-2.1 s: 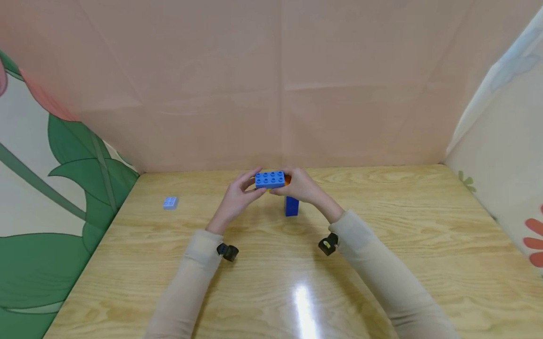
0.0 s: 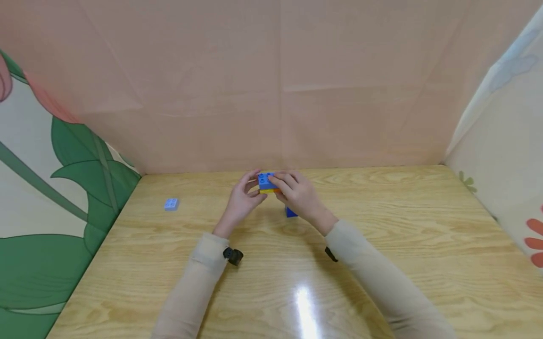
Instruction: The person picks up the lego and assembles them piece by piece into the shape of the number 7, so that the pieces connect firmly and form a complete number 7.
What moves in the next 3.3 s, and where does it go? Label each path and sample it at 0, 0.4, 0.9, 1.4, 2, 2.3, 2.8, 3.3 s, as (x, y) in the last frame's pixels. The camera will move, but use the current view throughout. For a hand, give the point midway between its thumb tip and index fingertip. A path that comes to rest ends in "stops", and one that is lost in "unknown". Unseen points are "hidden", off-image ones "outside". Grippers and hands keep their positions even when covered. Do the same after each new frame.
orange lego plate: (277, 191) (277, 191) (278, 191) (278, 191) (278, 191) (278, 192) (289, 185) (290, 184)
left hand: (275, 182) (276, 185) (278, 184) (280, 186) (280, 188) (279, 187) (280, 187) (233, 176)
right hand: (282, 185) (281, 185) (286, 184) (286, 185) (286, 186) (285, 187) (305, 185) (306, 186)

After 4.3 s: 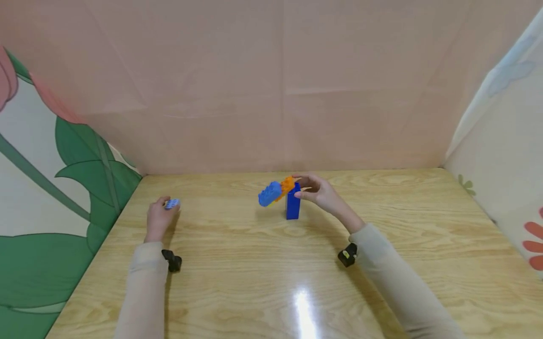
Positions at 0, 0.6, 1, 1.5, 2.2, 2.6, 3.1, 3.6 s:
blue 2x4 lego brick: (270, 194) hidden hidden hidden hidden hidden hidden (245, 211)
orange lego plate: (286, 187) (257, 233) (257, 233) (257, 233) (257, 233) (257, 234) (259, 235) (257, 218)
small yellow lego plate: hidden (252, 216) (252, 216) (252, 216) (252, 216) (252, 216) (252, 218) (251, 202)
right hand: (304, 186) (302, 188) (302, 186) (301, 180) (266, 216) (267, 221) (267, 224) (267, 208)

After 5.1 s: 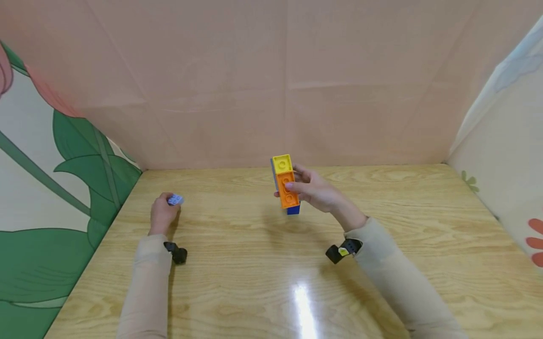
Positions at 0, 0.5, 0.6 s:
blue 2x4 lego brick: (274, 174) (302, 161) (304, 160)
orange lego plate: (288, 190) (295, 182) (297, 181)
small yellow lego plate: (283, 164) (291, 157) (293, 156)
right hand: (291, 174) (303, 166) (304, 163)

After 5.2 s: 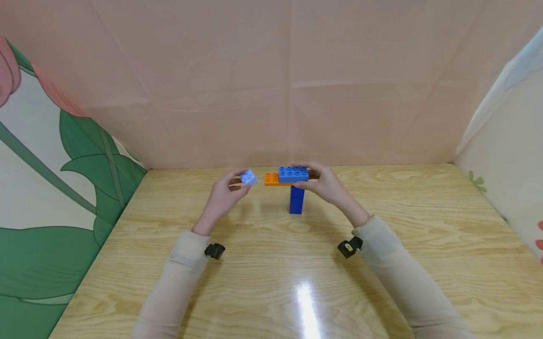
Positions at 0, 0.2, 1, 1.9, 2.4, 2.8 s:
small pale blue lego brick: (248, 177) (251, 177) (259, 177) (266, 176) (269, 176) (271, 178)
left hand: (259, 178) (261, 177) (271, 177) (276, 175) (282, 179) (283, 179)

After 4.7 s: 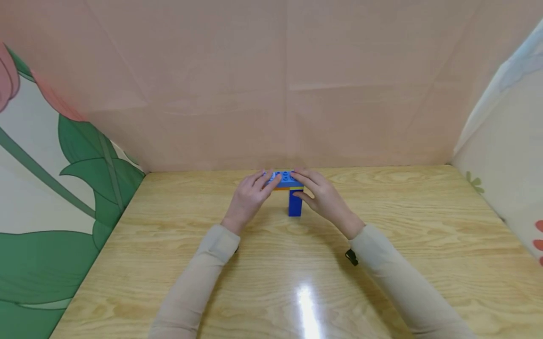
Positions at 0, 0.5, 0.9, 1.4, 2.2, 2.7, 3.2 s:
blue 2x4 lego brick: (288, 180) (288, 180) (288, 179) (290, 180) (293, 176) (293, 180) (292, 191)
small pale blue lego brick: (273, 177) (273, 177) (271, 181) (268, 180) (271, 176) (273, 180) (273, 192)
dark blue lego column: (295, 203) (295, 203) (295, 203) (295, 203) (297, 204) (300, 214) (300, 224)
left hand: (285, 181) (284, 182) (284, 184) (276, 181) (278, 180) (279, 181) (279, 194)
right hand: (303, 185) (302, 185) (302, 185) (307, 181) (315, 177) (316, 182) (314, 197)

